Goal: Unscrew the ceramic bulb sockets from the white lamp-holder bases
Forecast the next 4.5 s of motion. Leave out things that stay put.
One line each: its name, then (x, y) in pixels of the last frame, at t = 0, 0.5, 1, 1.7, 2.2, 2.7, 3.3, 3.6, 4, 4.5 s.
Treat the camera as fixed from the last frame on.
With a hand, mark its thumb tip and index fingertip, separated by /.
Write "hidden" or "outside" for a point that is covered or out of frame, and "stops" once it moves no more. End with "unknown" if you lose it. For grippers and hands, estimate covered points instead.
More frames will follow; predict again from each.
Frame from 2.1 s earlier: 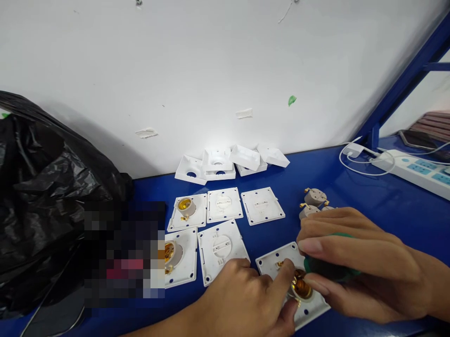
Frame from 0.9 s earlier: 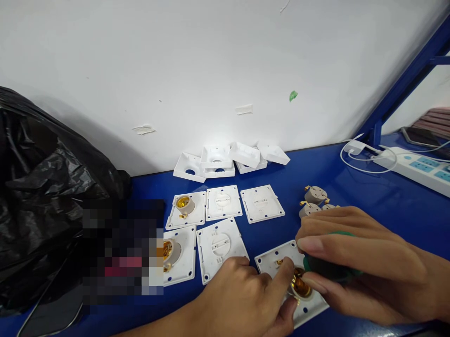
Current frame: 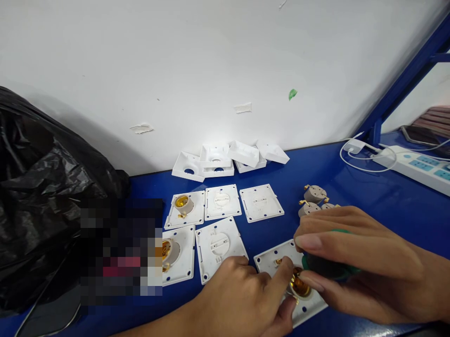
green and black screwdriver: (326, 261) (327, 263) (329, 266) (331, 263) (330, 251) (329, 254) (319, 241) (318, 230) (325, 240) (337, 242)
white square lamp-holder base: (288, 281) (288, 282) (288, 278) (291, 284) (291, 284) (298, 289) (311, 294) (308, 293) stops
left hand: (292, 291)/(293, 256) (290, 294)/(293, 267) (291, 311)/(295, 303) unknown
right hand: (310, 258)/(300, 265) (308, 261)/(299, 270) (310, 267)/(290, 262) (305, 266)/(290, 257) (299, 256)/(300, 235) (290, 262)/(297, 243) (332, 275)/(291, 217) (317, 273)/(301, 204) (310, 284)/(313, 229) (348, 273)/(316, 226)

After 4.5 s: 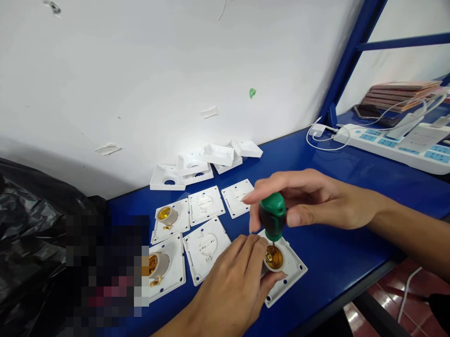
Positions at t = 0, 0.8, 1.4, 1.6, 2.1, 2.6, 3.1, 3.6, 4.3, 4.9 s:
green and black screwdriver: (273, 219) (304, 122) (348, 88) (320, 108) (278, 143) (262, 187) (260, 188) (266, 172) (270, 184) (269, 179)
ceramic bulb socket with brass insert: (273, 258) (260, 186) (273, 184) (273, 184) (273, 184) (273, 184) hidden hidden hidden hidden
white square lamp-holder base: (279, 269) (276, 262) (276, 262) (276, 262) (276, 262) (276, 262) (276, 262) (263, 244) (250, 226) (187, 206)
ceramic bulb socket with brass insert: (167, 215) (167, 215) (167, 215) (167, 215) (167, 215) (159, 213) (215, 237) (277, 242) (282, 243) (282, 243)
white square lamp-holder base: (171, 220) (171, 220) (171, 220) (171, 220) (171, 220) (168, 219) (225, 249) (280, 248) stops
left hand: (285, 272)/(275, 251) (244, 196)/(264, 191) (264, 188)/(265, 175) (227, 203)/(226, 192) (154, 223)/(152, 210) (172, 214)/(169, 207) (222, 237)/(217, 225) (283, 243)/(273, 229) (234, 226)/(237, 227) (168, 191)/(168, 201)
right hand: (288, 241)/(249, 210) (308, 99)/(307, 86) (351, 60)/(361, 39) (312, 95)/(318, 73) (266, 137)/(267, 125) (245, 170)/(239, 158) (241, 194)/(237, 173) (248, 170)/(251, 156) (250, 190)/(247, 173) (250, 188)/(244, 173)

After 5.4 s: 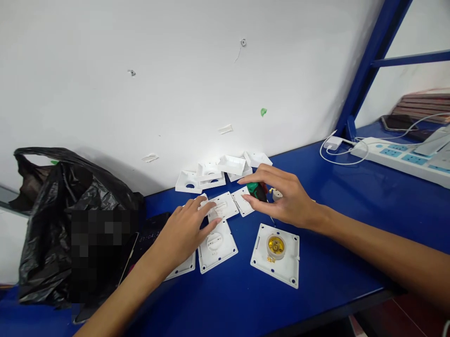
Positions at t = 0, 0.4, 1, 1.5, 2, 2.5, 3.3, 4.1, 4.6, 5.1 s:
green and black screwdriver: (258, 193) (257, 195) (257, 193) (253, 193) (266, 186) (255, 203) (254, 208) (245, 210) (251, 211) (245, 215)
white square lamp-holder base: (199, 203) (192, 206) (192, 209) (190, 216) stops
white square lamp-holder base: (276, 255) (276, 255) (276, 255) (276, 255) (257, 243) (258, 242) (262, 249) stops
left hand: (216, 217)/(214, 205) (212, 218)/(212, 212) (225, 223)/(228, 212) (248, 249)/(253, 232) (254, 268)/(255, 255) (253, 267)/(254, 244) (258, 281)/(260, 256) stops
right hand: (244, 198)/(238, 187) (245, 199)/(239, 190) (243, 201)/(240, 187) (241, 205)/(245, 186) (254, 181)/(257, 158) (242, 213)/(240, 185) (239, 221)/(237, 195) (241, 226)/(228, 202) (259, 216)/(248, 205) (256, 223)/(229, 209)

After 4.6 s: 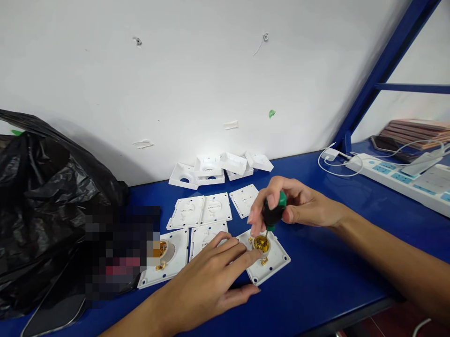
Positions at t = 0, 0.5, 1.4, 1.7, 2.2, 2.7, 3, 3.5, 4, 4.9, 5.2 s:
green and black screwdriver: (273, 212) (266, 216) (268, 209) (267, 209) (268, 208) (267, 208) (269, 208) (263, 214) (264, 203) (265, 207) (262, 210)
left hand: (258, 288)/(264, 259) (255, 290)/(263, 260) (259, 287)/(264, 260) (258, 288)/(264, 260) (258, 287)/(263, 260) (258, 288)/(264, 259) (257, 288)/(263, 261) (257, 289)/(263, 262) (258, 289)/(262, 261) (257, 290)/(250, 279) (258, 290)/(250, 280)
right hand: (279, 219)/(272, 205) (276, 225)/(250, 207) (261, 210)/(251, 194) (263, 211)/(251, 195) (264, 209)/(253, 193) (263, 211)/(252, 194) (266, 210)/(257, 199) (267, 223)/(249, 203) (280, 208)/(263, 204) (269, 204)/(247, 192) (269, 207)/(247, 200)

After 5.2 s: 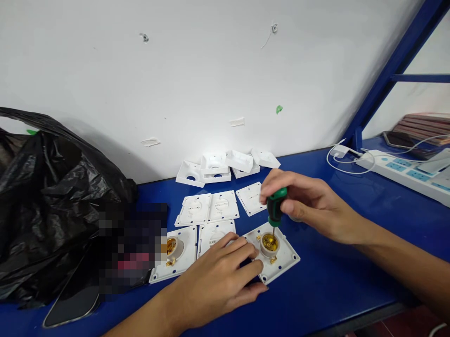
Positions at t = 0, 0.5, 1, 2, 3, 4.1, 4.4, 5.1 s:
green and black screwdriver: (276, 208) (277, 199) (276, 209) (276, 213) (278, 218) (279, 223) (280, 227) (279, 232)
ceramic bulb socket with brass insert: (269, 243) (269, 243) (269, 243) (269, 243) (267, 251) (267, 257) (270, 262) (269, 261)
white square lamp-holder base: (271, 252) (271, 252) (271, 252) (271, 253) (269, 258) (269, 265) (273, 270) (272, 272)
left hand: (268, 287)/(259, 277) (267, 286)/(260, 277) (266, 287)/(258, 278) (265, 288)/(258, 278) (268, 293)/(254, 283) (265, 296)/(250, 291) (268, 306)/(250, 298) (268, 307)/(251, 295)
right hand: (283, 205)/(260, 198) (278, 192)/(259, 173) (269, 219)/(264, 188) (268, 226)/(256, 193) (270, 230)/(268, 192) (266, 238)/(264, 201) (268, 242)/(264, 206) (265, 257)/(260, 214)

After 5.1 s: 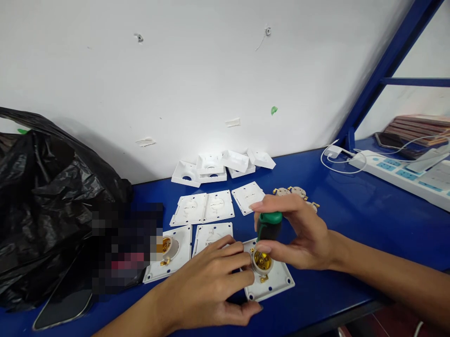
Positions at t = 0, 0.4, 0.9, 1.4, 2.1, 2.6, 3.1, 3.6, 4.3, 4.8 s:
green and black screwdriver: (269, 229) (261, 238) (259, 249) (262, 223) (267, 224) (270, 219) stops
left hand: (261, 304)/(244, 293) (262, 303)/(254, 289) (262, 302)/(256, 287) (262, 305)/(246, 293) stops
right hand: (256, 254)/(250, 212) (254, 261)/(237, 222) (256, 272)/(234, 237) (254, 239)/(244, 200) (260, 243)/(252, 204) (262, 241)/(258, 196) (264, 241)/(258, 199) (266, 245)/(255, 200) (256, 245)/(259, 198) (256, 242)/(263, 198)

